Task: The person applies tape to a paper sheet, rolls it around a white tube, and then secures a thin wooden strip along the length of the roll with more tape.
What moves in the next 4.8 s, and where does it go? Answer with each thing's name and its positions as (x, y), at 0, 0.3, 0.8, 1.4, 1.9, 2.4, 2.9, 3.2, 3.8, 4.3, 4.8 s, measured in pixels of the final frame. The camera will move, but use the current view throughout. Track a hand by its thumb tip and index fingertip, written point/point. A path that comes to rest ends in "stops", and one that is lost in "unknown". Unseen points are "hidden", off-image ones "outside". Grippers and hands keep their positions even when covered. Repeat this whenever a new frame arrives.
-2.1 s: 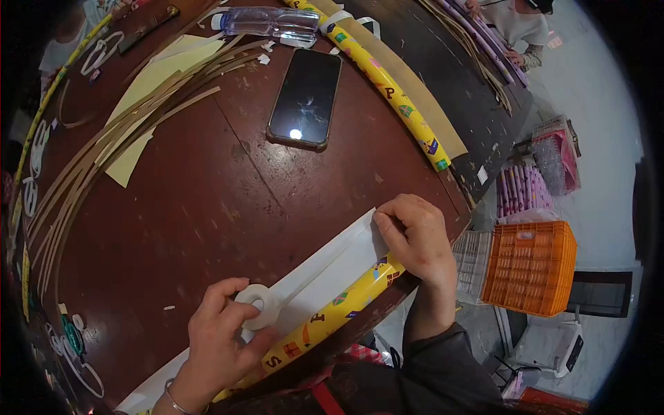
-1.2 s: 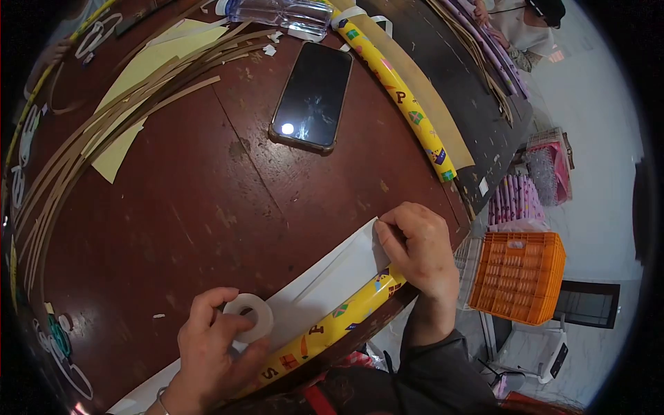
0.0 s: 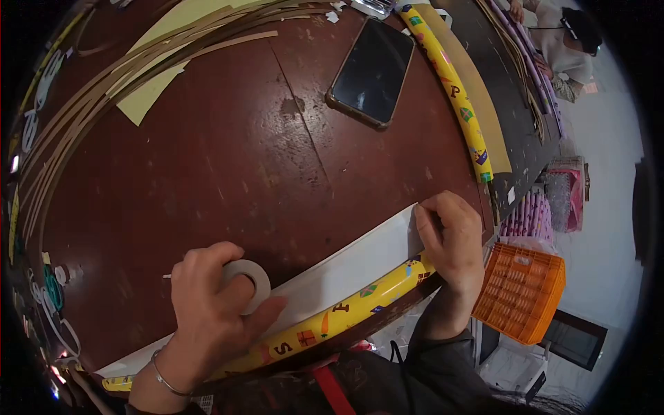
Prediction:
white tape roll: (244, 286) (249, 292) (251, 288) (259, 282) (264, 280) (255, 285) (258, 284) (258, 286) (216, 311) (143, 343) (140, 340)
tube in yellow patterned paper with white backing: (320, 321) (310, 322) (302, 326) (292, 329) (287, 330) (292, 332) (286, 340) (287, 337) (269, 345) (256, 349) (257, 349)
left hand: (266, 301)/(243, 299) (268, 303)/(246, 301) (267, 298)/(245, 301) (270, 299)/(249, 298) (270, 301)/(251, 296) (271, 296)/(251, 295) (272, 296)/(249, 296) (275, 302)/(248, 298) (244, 338)/(209, 323) (168, 353)/(138, 349) (161, 344)/(138, 348)
right hand: (421, 211)/(427, 212) (419, 213)/(426, 214) (420, 212)/(427, 214) (420, 212)/(427, 212) (420, 209)/(427, 210) (436, 206)/(440, 197) (353, 297)/(357, 271) (339, 308)/(346, 271) (342, 306)/(346, 268) (351, 299)/(349, 267) (353, 299)/(351, 267)

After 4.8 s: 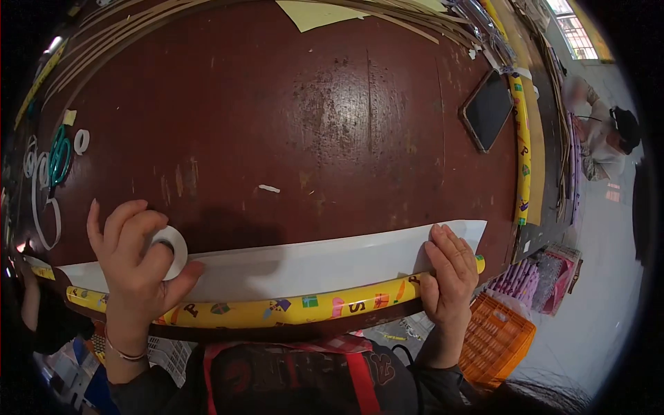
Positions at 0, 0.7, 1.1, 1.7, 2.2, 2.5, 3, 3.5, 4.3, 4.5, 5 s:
white tape roll: (167, 252) (179, 248) (184, 248) (183, 247) (187, 238) (180, 238) (99, 265) (87, 263) (78, 253) stops
tube in yellow patterned paper with white backing: (314, 300) (294, 301) (295, 300) (274, 304) (217, 313) (211, 310) (186, 308) (171, 307) (163, 304) stops
left hand: (195, 265)/(159, 262) (199, 264)/(171, 264) (207, 262)/(173, 265) (204, 262)/(172, 266) (203, 257)/(178, 252) (199, 268)/(169, 253) (122, 283)/(98, 274) (103, 278)/(85, 272) (93, 262)/(78, 260) stops
right hand: (422, 272)/(427, 246) (429, 272)/(431, 246) (431, 271)/(431, 246) (363, 307)/(385, 254) (229, 335)/(223, 275) (230, 331)/(225, 271) (233, 329)/(228, 272) (237, 328)/(231, 270) stops

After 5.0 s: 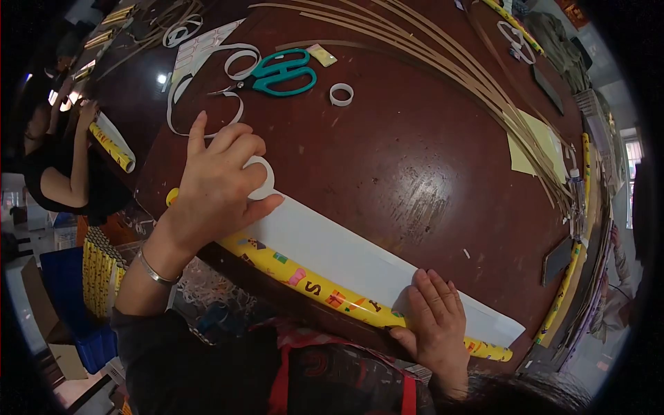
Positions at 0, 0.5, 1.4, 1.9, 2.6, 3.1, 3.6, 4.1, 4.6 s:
white tape roll: (257, 177) (259, 177) (233, 163) (179, 139) (175, 136) (178, 135) stops
tube in yellow patterned paper with white backing: (326, 284) (324, 286) (282, 263) (276, 259) (273, 256) (272, 253) (274, 253) (271, 254) (277, 258)
left hand: (268, 199)/(253, 184) (269, 199)/(254, 182) (241, 193)/(228, 165) (186, 158)/(167, 144) (185, 152)/(167, 139) (189, 150)/(170, 138) stops
right hand: (388, 332)/(412, 291) (369, 333)/(400, 286) (278, 290)/(295, 235) (279, 292)/(296, 237) unknown

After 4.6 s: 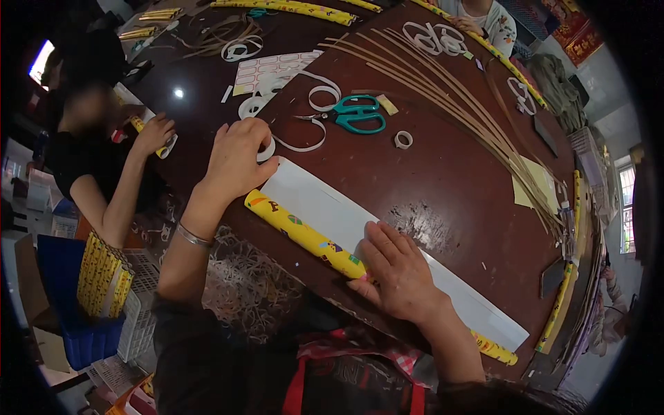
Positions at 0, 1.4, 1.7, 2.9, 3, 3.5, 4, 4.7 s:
white tape roll: (264, 148) (254, 158) stops
teal-handled scissors: (350, 115) (350, 115) (350, 115) (361, 123) (366, 110) (334, 126) (330, 121) (324, 124)
tube in yellow patterned paper with white backing: (352, 261) (355, 263) (351, 260) (344, 244) (344, 247) (346, 251) (341, 244) (339, 242)
left hand: (272, 157)/(260, 148) (318, 252)/(313, 208) (327, 263)/(325, 228) (330, 227)/(325, 217) (333, 231)/(323, 219) (337, 243)/(326, 223) (333, 233)/(322, 215) (325, 229)/(324, 218)
right hand: (354, 284)/(366, 244) (355, 282)/(367, 247) (354, 284)/(366, 248) (379, 126)/(369, 115) (384, 115)/(373, 103) (345, 125)/(324, 103) (339, 113)/(313, 102) (326, 109)/(304, 103)

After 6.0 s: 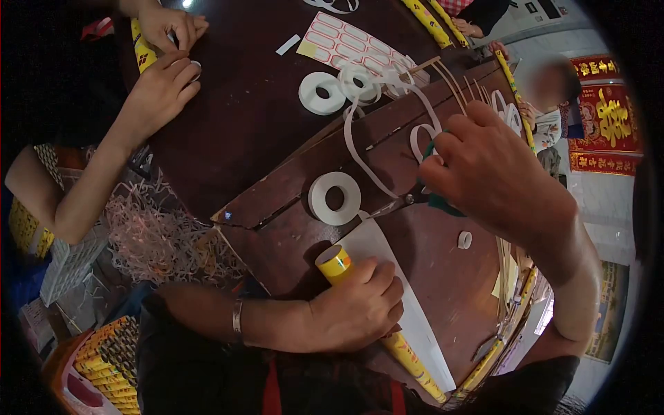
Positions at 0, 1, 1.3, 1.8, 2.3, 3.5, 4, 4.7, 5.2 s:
white tape roll: (334, 198) (334, 198) (334, 198) (353, 199) (391, 200) (371, 239) stops
teal-handled scissors: (427, 191) (433, 190) (450, 174) (450, 174) (450, 174) (425, 183) (444, 216) (428, 227) (424, 228)
tube in yellow patterned paper with white backing: (399, 339) (394, 331) (394, 328) (394, 327) (388, 324) (389, 335) stops
left hand: (386, 327)/(386, 299) (386, 323)/(379, 306) (392, 320)/(388, 298) (391, 317)/(384, 292) (393, 315)/(390, 306) (369, 266)/(348, 219) (366, 263)/(344, 215) (366, 264)/(345, 217) (368, 267)/(350, 218)
right hand: (453, 180)/(453, 176) (446, 214)/(450, 195) (339, 189)/(328, 180) (368, 193)/(354, 178) (409, 195)/(407, 179) (447, 219)/(446, 190) (467, 241)/(470, 210) (462, 240)/(467, 215) (450, 239)/(457, 213)

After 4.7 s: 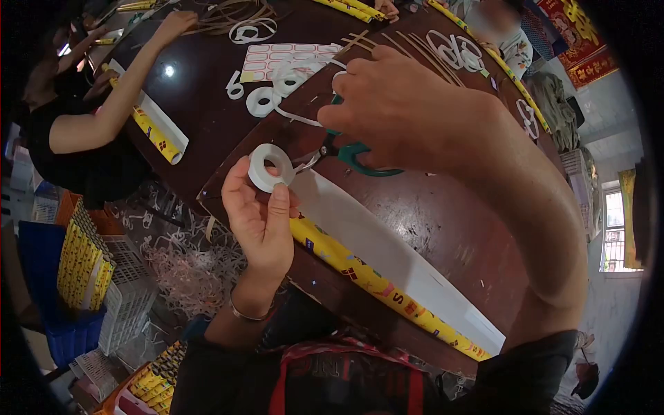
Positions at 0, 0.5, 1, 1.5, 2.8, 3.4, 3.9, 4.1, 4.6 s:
white tape roll: (272, 167) (272, 167) (272, 168) (273, 169) (274, 168) (272, 169) (272, 165) (270, 160) (459, 197)
teal-handled scissors: (343, 153) (339, 154) (339, 156) (337, 156) (338, 162) (382, 148) (412, 173) stops
tube in yellow patterned paper with white backing: (378, 280) (378, 280) (378, 280) (378, 280) (378, 280) (378, 280) (378, 280) (390, 284) (416, 296)
left hand: (278, 187)/(248, 157) (278, 188)/(248, 156) (278, 190)/(248, 157) (278, 190)/(248, 157) (279, 188)/(250, 157) (277, 191)/(248, 159) (279, 186)/(251, 155) (273, 176)/(249, 148) (467, 195)/(468, 193)
right hand: (367, 145)/(352, 121) (353, 149)/(347, 125) (360, 151)/(352, 129) (361, 156)/(349, 129) (354, 145)/(354, 142) (399, 161)/(397, 145) (420, 260)/(423, 240) (406, 321)/(413, 303) (408, 317)/(416, 297)

